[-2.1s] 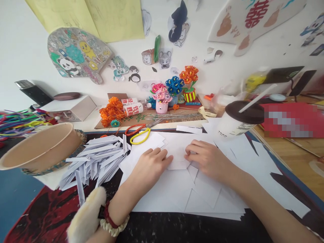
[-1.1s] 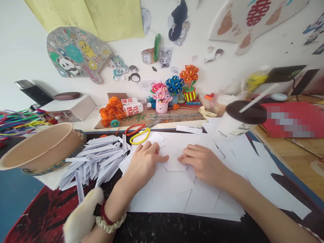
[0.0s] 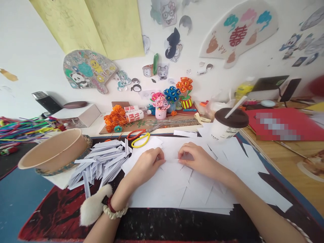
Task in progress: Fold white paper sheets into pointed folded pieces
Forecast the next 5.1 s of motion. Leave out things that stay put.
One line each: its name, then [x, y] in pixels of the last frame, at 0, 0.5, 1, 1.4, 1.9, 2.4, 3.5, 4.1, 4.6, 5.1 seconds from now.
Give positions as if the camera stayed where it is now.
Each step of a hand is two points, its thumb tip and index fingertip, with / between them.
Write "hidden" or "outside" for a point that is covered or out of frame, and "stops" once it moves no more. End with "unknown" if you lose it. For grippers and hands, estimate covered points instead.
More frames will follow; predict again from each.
small white paper sheet: [171, 155] [172, 151] [173, 152] [172, 151] [173, 157] [172, 161] [174, 162] stops
left hand: [163, 160]/[163, 162] [166, 154]/[165, 156] [171, 152]/[165, 154] [166, 149]/[163, 154] [167, 160]/[166, 160] [163, 160]/[166, 159] [168, 162]/[168, 165] [168, 163]/[171, 162] stops
right hand: [180, 161]/[180, 161] [179, 150]/[177, 138] [178, 159]/[182, 163] [180, 157]/[184, 160] [182, 159]/[182, 161] [182, 158]/[180, 160] [182, 159]/[185, 169] [184, 158]/[184, 169] [183, 159]/[185, 170] [183, 159]/[186, 171]

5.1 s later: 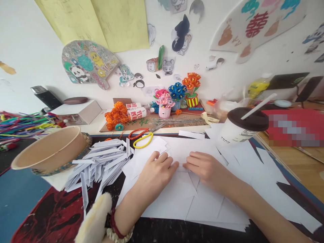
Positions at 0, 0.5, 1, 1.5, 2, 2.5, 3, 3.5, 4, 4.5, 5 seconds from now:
left hand: [172, 168]/[177, 165] [165, 172]/[180, 165] [170, 170]/[179, 166] [170, 170]/[179, 166] [161, 172]/[175, 164] [164, 167]/[172, 164] [171, 166]/[173, 163] [168, 165]/[172, 167] [171, 173]/[166, 175] [171, 164]/[167, 169] [174, 167]/[171, 168]
right hand: [190, 163]/[193, 177] [194, 162]/[190, 174] [183, 161]/[180, 150] [187, 163]/[180, 149] [189, 163]/[182, 150] [190, 162]/[180, 151] [183, 167]/[180, 155] [185, 166]/[184, 171] [190, 170]/[185, 176] [185, 163]/[185, 170] [184, 163]/[185, 170]

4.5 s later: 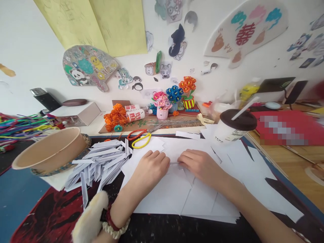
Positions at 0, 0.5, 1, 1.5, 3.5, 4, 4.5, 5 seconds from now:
small white paper sheet: [174, 163] [174, 164] [171, 156] hidden hidden hidden hidden hidden
small white paper sheet: hidden hidden hidden hidden [175, 145] [180, 139] [175, 142] [169, 145]
left hand: [167, 163]/[164, 168] [171, 165]/[168, 167] [161, 155]/[163, 162] [109, 161]/[111, 149] unknown
right hand: [181, 162]/[181, 169] [180, 161]/[181, 168] [188, 155]/[180, 160] [192, 148]/[189, 154] [180, 147]/[171, 132] [183, 143]/[176, 128] [182, 144]/[177, 136] [176, 146]/[174, 142]

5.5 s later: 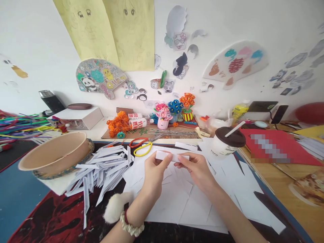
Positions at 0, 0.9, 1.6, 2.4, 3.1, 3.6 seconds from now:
small white paper sheet: [172, 157] [172, 156] [181, 181] [178, 190] stops
left hand: [173, 154]/[171, 155] [173, 154]/[169, 159] [171, 192]/[180, 182] [170, 205]/[177, 191] [169, 208]/[177, 194] [168, 204]/[176, 191]
right hand: [178, 156]/[176, 156] [181, 155]/[178, 161] [184, 172]/[186, 181] [191, 199]/[179, 189] [190, 199]/[181, 190] [190, 199]/[181, 190]

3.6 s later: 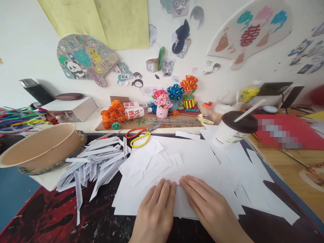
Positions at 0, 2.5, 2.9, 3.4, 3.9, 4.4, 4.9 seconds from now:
left hand: [166, 199]/[176, 184] [183, 228]/[190, 213] [167, 199]/[177, 185] [167, 201]/[176, 185] [167, 196]/[172, 182] [168, 200]/[172, 186] [169, 200]/[175, 186]

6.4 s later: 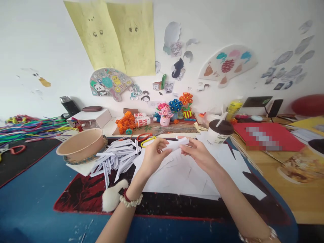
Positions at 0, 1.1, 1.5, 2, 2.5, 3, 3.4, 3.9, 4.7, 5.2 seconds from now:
small white paper sheet: [175, 144] [174, 140] [173, 140] [173, 140] [173, 140] [173, 141] [173, 141] [173, 141] [172, 142] [178, 159]
left hand: [173, 150]/[169, 146] [168, 139]/[167, 144] [168, 140]/[166, 146] [166, 139]/[165, 147] [166, 139]/[165, 147] [167, 140]/[168, 143] [166, 139]/[167, 142] [166, 138]/[166, 142] [167, 139]/[166, 145] [176, 152]/[171, 157]
right hand: [181, 146]/[178, 141] [180, 139]/[181, 145] [181, 139]/[182, 146] [180, 140]/[181, 146] [180, 141]/[180, 147] [180, 141]/[181, 148] [179, 142]/[180, 147] [179, 142]/[180, 147] [178, 143]/[178, 149] [180, 164]/[190, 167]

